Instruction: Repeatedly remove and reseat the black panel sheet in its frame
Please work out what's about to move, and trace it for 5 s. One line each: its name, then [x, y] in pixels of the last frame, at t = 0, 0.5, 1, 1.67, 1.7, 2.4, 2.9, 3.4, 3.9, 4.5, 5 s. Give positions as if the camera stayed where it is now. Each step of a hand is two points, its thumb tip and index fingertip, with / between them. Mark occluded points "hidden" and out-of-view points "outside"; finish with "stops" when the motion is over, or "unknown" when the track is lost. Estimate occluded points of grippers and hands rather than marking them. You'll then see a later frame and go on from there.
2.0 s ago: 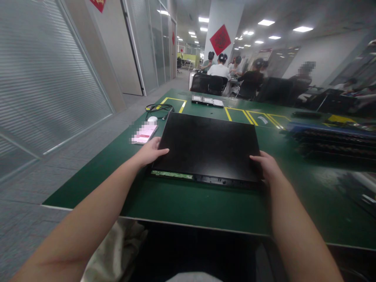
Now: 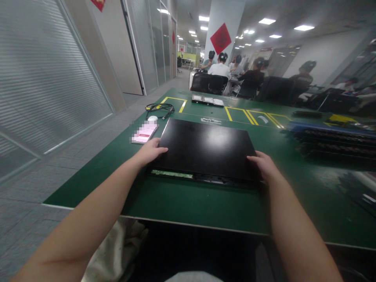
left hand: [172, 150]/[169, 144] [167, 144]/[164, 136] [164, 143]/[162, 135] [164, 144]/[162, 137] [165, 144]/[163, 138] [170, 147]/[168, 141] [167, 151]/[171, 141] [167, 150]/[165, 138] stops
right hand: [246, 157]/[247, 153] [253, 153]/[250, 152] [250, 155]/[250, 150] [255, 155]/[254, 151] [255, 155]/[254, 151] [257, 154]/[257, 154] [256, 155]/[256, 155] [255, 157]/[254, 157] [255, 158]/[253, 157] [257, 156]/[257, 156] [257, 155]/[257, 156]

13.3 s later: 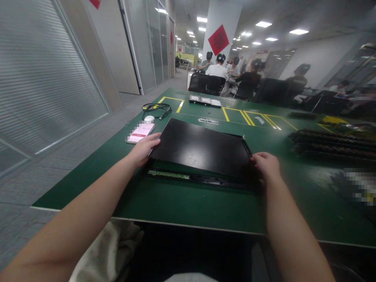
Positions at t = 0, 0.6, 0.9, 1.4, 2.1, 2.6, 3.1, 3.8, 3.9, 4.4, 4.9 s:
black panel sheet: [203, 146] [202, 147] [203, 149] [204, 152] stops
left hand: [162, 143]/[165, 133] [163, 146]/[165, 135] [165, 144]/[163, 138] [167, 149]/[164, 144] [166, 150]/[165, 147] [164, 151]/[166, 148] [165, 159]/[166, 144] [160, 171]/[168, 150] [160, 171]/[169, 151] [161, 171]/[171, 154] [161, 170]/[170, 156]

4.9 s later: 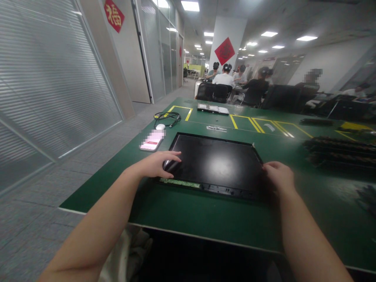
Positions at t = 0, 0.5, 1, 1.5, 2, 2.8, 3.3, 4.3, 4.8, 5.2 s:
left hand: [172, 177]/[180, 163] [174, 176]/[179, 162] [168, 157]/[172, 155] [168, 159]/[173, 156] [166, 158]/[172, 150] [169, 153]/[170, 147] [169, 148]/[170, 140] [173, 156]/[172, 149] [179, 153]/[171, 157] [179, 153]/[173, 151]
right hand: [265, 167]/[264, 167] [265, 167]/[263, 167] [265, 167]/[264, 167] [266, 167]/[264, 168] [264, 167]/[263, 167] [265, 171]/[262, 166] [265, 172]/[260, 167] [262, 172]/[258, 166] [259, 170]/[256, 165] [260, 167]/[257, 162]

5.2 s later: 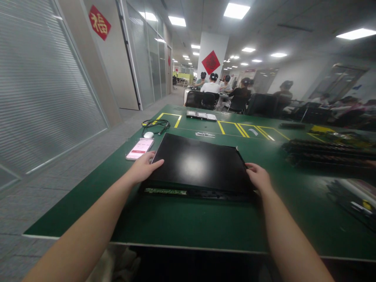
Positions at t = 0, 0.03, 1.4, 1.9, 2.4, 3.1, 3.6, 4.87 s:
black panel sheet: [198, 162] [198, 161] [248, 146] [265, 155] [270, 156] [266, 158] [265, 159] [215, 147]
left hand: [168, 161]/[162, 160] [168, 161]/[162, 159] [164, 154]/[162, 166] [167, 169]/[166, 169] [167, 171]/[166, 170] [167, 173]/[168, 170] [167, 173]/[168, 170] [153, 147]/[156, 149]
right hand: [247, 170]/[244, 166] [247, 169]/[245, 165] [287, 164]/[285, 158] [290, 170]/[295, 170] [278, 170]/[288, 170] [271, 173]/[276, 171] [270, 172]/[275, 171] [263, 161]/[261, 157]

